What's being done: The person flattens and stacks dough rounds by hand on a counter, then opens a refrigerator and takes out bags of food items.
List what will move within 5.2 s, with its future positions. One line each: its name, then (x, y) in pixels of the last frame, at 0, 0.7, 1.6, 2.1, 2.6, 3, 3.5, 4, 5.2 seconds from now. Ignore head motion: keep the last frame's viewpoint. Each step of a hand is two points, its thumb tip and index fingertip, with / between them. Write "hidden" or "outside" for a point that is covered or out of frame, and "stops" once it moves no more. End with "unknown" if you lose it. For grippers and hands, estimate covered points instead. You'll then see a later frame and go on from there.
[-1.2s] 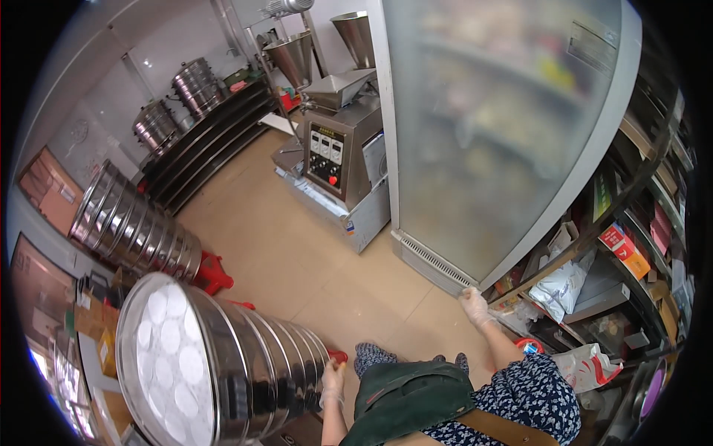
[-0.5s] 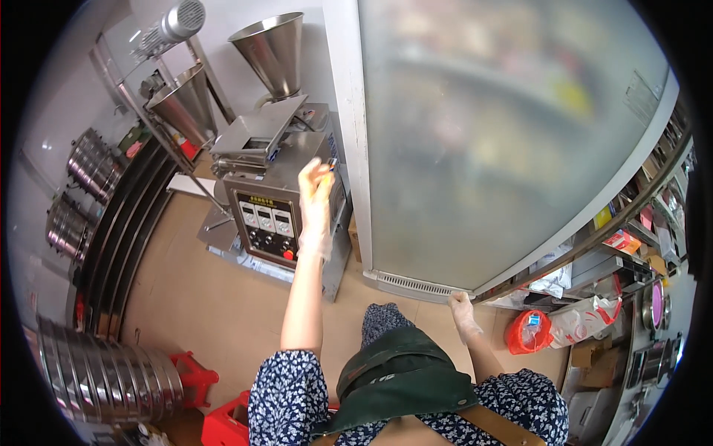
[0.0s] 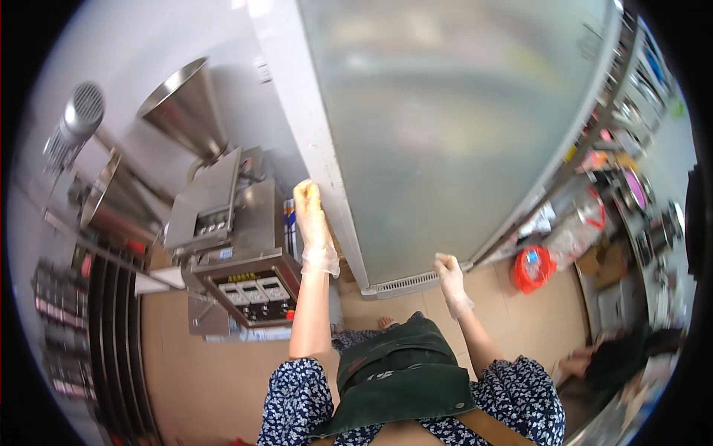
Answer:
frosted glass refrigerator door: (435, 134) (583, 292) (613, 259) (618, 235) (608, 218) stops
plastic-wrapped tray of buns: hidden (410, 185) (410, 185) (410, 185) (410, 185) (419, 178) (405, 177) (421, 232) (450, 320)
left hand: (312, 188)/(315, 183) (392, 369)/(400, 354) (395, 242)/(399, 242) (378, 198)/(388, 206) (380, 198)/(388, 199) (370, 166)/(376, 176) (360, 181)/(366, 175) (373, 284)/(375, 262) (374, 231)/(374, 231)
right hand: (437, 265)/(438, 260) (521, 422)/(541, 399) (643, 383)/(642, 371) (643, 385)/(641, 374) (507, 230)/(505, 229) (441, 172)/(431, 169) (431, 170)/(429, 165) (447, 289)/(443, 279) (474, 375)/(479, 361)

